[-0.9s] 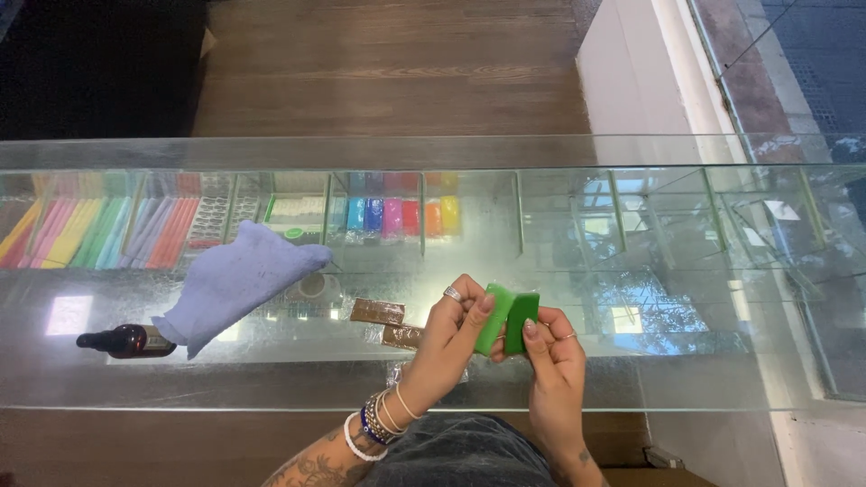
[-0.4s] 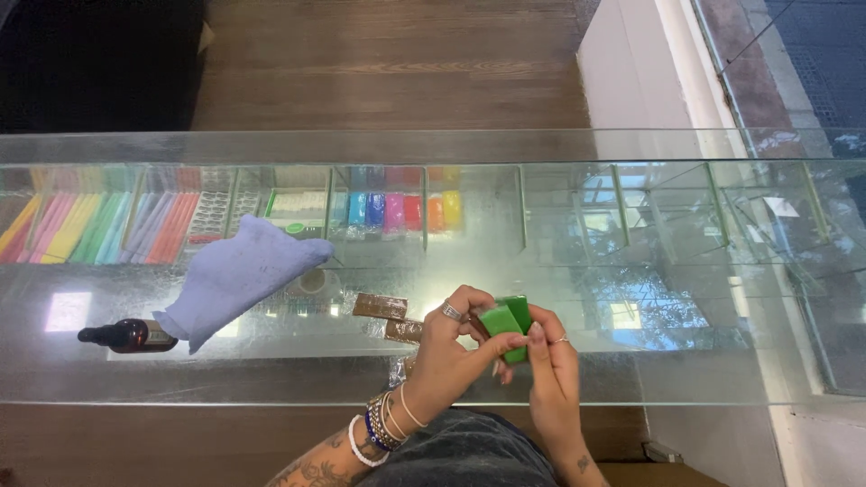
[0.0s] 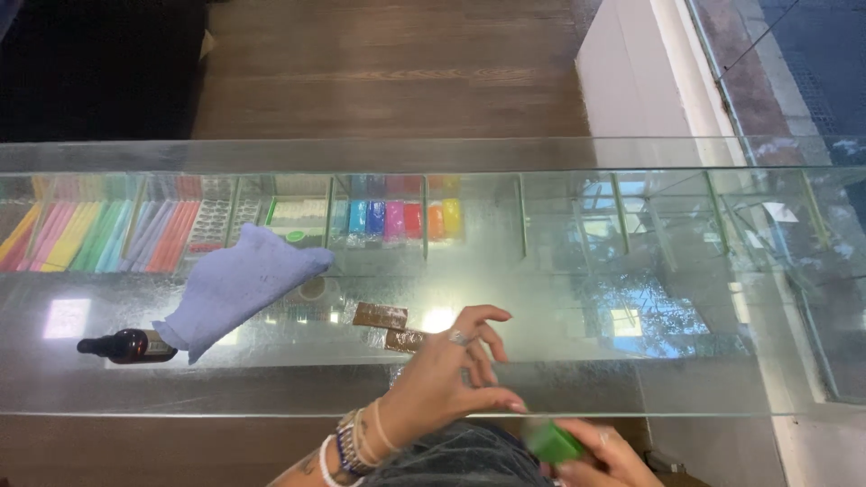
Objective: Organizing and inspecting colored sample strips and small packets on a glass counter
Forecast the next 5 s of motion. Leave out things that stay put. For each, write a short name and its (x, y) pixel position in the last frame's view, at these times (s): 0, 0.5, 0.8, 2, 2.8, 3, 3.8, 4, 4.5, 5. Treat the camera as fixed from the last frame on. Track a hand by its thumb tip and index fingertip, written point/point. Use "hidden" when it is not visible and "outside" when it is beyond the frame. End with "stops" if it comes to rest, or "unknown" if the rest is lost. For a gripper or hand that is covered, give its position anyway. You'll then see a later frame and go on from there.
green packets: (552, 442) (476, 273) (474, 208) (468, 213) stops
brown wrapped packet: (380, 317) (380, 317) (380, 317) (380, 317) (402, 298) (408, 298) (429, 296) (433, 319) (472, 329) (474, 320)
brown wrapped packet: (405, 341) (405, 341) (405, 341) (405, 341) (405, 341) (423, 340) hidden hidden hidden hidden
brown wrapped packet: (412, 371) (412, 371) (412, 371) (412, 371) (412, 371) (412, 371) (492, 360) (515, 337) (505, 335) (487, 342)
left hand: (519, 407)/(504, 319) (392, 359)/(379, 328) (384, 353)/(372, 325) (387, 353)/(382, 332) (404, 312)/(401, 287) (422, 354)/(433, 313) (423, 320)/(430, 292) (434, 319)/(446, 298) (457, 317)/(480, 283) (487, 344)/(500, 311)
right hand: (556, 451)/(539, 410) (477, 303)/(491, 273) (483, 228)/(487, 207) (481, 254)/(467, 223) (532, 460)/(508, 446) (477, 419)/(463, 392) (512, 362)/(513, 354) (520, 364)/(526, 340) (494, 356)/(501, 350) (516, 384)/(535, 342)

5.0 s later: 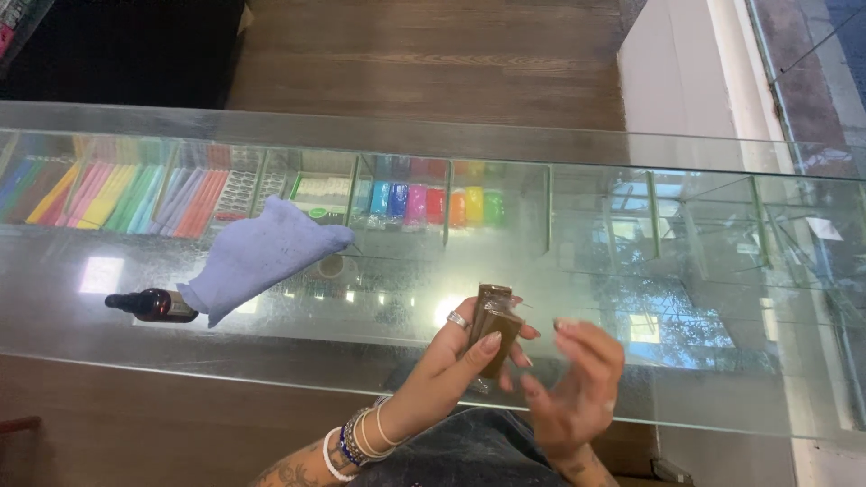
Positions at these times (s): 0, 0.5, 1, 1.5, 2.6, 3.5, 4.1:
brown wrapped packet: (498, 338) (493, 349) (535, 437) (524, 426) (506, 221) (516, 198) (516, 198)
left hand: (498, 340)/(514, 307) (500, 371)/(513, 333) (527, 428)/(517, 427) (522, 427)/(503, 430) (442, 366)/(446, 345) (445, 354)/(446, 359) (437, 343)/(444, 356)
right hand: (526, 382)/(549, 341) (512, 348)/(508, 324) (523, 456)/(516, 432) (513, 445)/(508, 428) (488, 260)/(505, 237) (517, 257)/(511, 233) (468, 251)/(518, 216)

